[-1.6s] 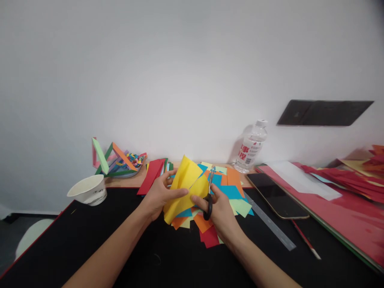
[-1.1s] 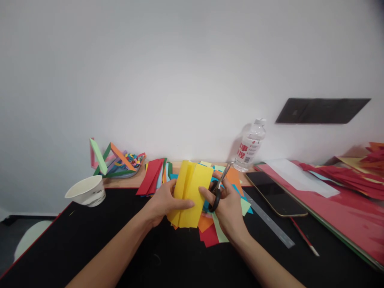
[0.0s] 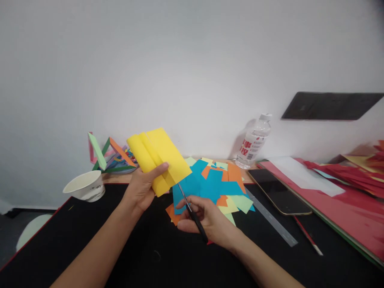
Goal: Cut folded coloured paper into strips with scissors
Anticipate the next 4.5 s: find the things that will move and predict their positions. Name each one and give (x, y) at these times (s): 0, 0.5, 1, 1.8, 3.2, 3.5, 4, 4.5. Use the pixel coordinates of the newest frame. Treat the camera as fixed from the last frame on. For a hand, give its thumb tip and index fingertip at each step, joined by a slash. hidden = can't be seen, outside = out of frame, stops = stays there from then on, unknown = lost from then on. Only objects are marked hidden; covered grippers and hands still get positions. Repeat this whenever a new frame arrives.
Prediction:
folded yellow paper sheet: (160, 158) (165, 166) (166, 166) (166, 167) (167, 167) (166, 167) stops
left hand: (171, 163)/(165, 154) (178, 169)/(167, 157) (179, 170)/(166, 154) (179, 171)/(165, 156) (179, 172)/(169, 160) (179, 172)/(168, 160) (179, 171)/(168, 157) (175, 168)/(166, 157)
right hand: (175, 227)/(177, 212) (175, 232)/(175, 215) (175, 234)/(175, 215) (174, 234)/(177, 218) (174, 231)/(177, 218) (174, 233)/(178, 220) (174, 229)/(176, 218) (174, 241)/(176, 219)

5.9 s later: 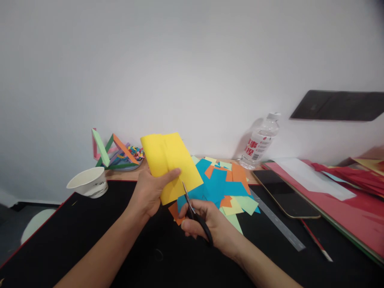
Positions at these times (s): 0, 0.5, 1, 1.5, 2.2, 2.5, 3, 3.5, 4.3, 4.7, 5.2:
left hand: (184, 169)/(174, 158) (183, 168)/(174, 159) (183, 168)/(174, 159) (181, 166)/(172, 157) (185, 169)/(178, 162) (185, 169)/(177, 160) (187, 170)/(180, 164) (186, 171)/(181, 167) (187, 171)/(179, 161) stops
right hand: (177, 223)/(182, 221) (179, 226)/(180, 217) (179, 219)/(182, 219) (178, 220)/(182, 219) (178, 222)/(182, 217) (177, 221)/(182, 219) (179, 222)/(179, 212) (179, 221)/(181, 213) (180, 215)/(183, 215) (179, 214)/(184, 216) (177, 218)/(185, 218)

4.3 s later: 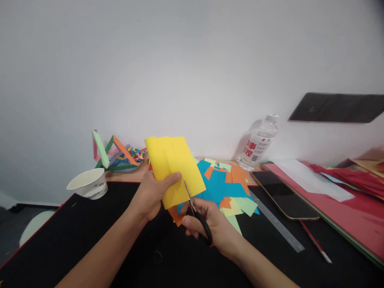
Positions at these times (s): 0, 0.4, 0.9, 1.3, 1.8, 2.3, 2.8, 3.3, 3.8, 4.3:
folded yellow paper sheet: (175, 169) (175, 169) (175, 168) (179, 172) (180, 173) (180, 173) (182, 171) (179, 178) (181, 180) (181, 181)
left hand: (187, 172)/(178, 162) (186, 172)/(179, 164) (186, 171)/(180, 164) (190, 177)/(186, 169) (191, 177)/(188, 170) (191, 176)/(188, 170) (191, 176)/(188, 171) (182, 170)/(174, 159) (185, 172)/(177, 162) (186, 173)/(180, 166)
right hand: (179, 216)/(183, 217) (178, 215)/(183, 218) (176, 219)/(185, 220) (178, 226)/(181, 215) (179, 219)/(184, 221) (177, 217)/(186, 221) (178, 217)/(185, 219) (178, 226)/(185, 224) (181, 229)/(181, 207) (178, 223)/(178, 205)

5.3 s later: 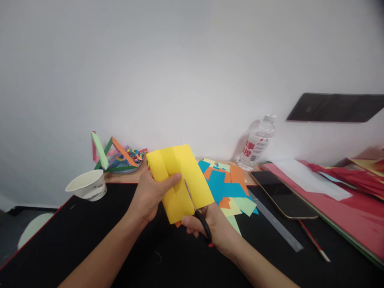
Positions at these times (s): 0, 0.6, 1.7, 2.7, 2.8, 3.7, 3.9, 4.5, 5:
folded yellow paper sheet: (180, 182) (180, 182) (172, 175) (176, 178) (176, 179) (177, 179) (176, 179) (175, 182) (174, 183)
black-handled scissors: (197, 212) (196, 212) (196, 207) stops
left hand: (185, 173)/(180, 167) (185, 174)/(179, 167) (178, 169)/(174, 164) (185, 173)/(181, 172) stops
right hand: (176, 221)/(185, 223) (175, 221)/(185, 219) (183, 216)/(182, 201) (182, 220)/(186, 209) (183, 220)/(186, 209) (183, 216)/(187, 207) (182, 216)/(187, 207) (183, 213)/(187, 209) (182, 213)/(190, 210)

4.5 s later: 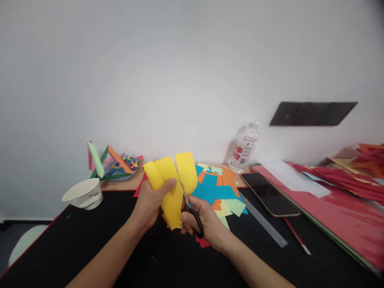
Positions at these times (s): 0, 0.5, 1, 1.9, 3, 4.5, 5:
folded yellow paper sheet: (168, 188) (167, 189) (167, 189) (162, 185) (169, 187) (164, 171) (160, 170)
black-handled scissors: (189, 207) (188, 208) (188, 207) (187, 209) (201, 199) (199, 205) (183, 220)
yellow paper strip: (187, 171) (186, 172) (187, 172) (192, 181) stops
left hand: (179, 178)/(175, 175) (179, 179)/(174, 175) (179, 178)/(175, 177) (172, 174)/(167, 173) (180, 179)/(174, 176) (172, 174)/(170, 170) (167, 169)/(165, 167)
right hand: (175, 216)/(181, 212) (174, 216)/(183, 214) (176, 215)/(182, 213) (172, 224)/(181, 212) (185, 196)/(192, 193) (182, 202)/(187, 196) (167, 235)/(171, 222)

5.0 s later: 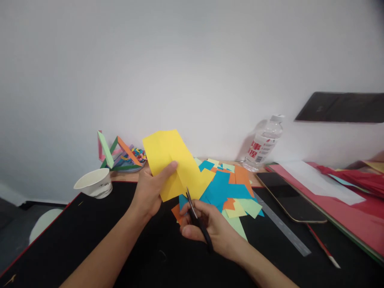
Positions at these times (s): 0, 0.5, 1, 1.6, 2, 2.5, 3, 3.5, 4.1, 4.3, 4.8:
folded yellow paper sheet: (172, 163) (179, 164) (180, 170) stops
left hand: (180, 162)/(177, 160) (188, 167)/(186, 163) (188, 168)/(185, 166) (188, 169)/(185, 167) (188, 168)/(186, 168) (188, 169)/(185, 168) (187, 168)/(185, 167) (187, 168)/(184, 165) (191, 171)/(188, 169) stops

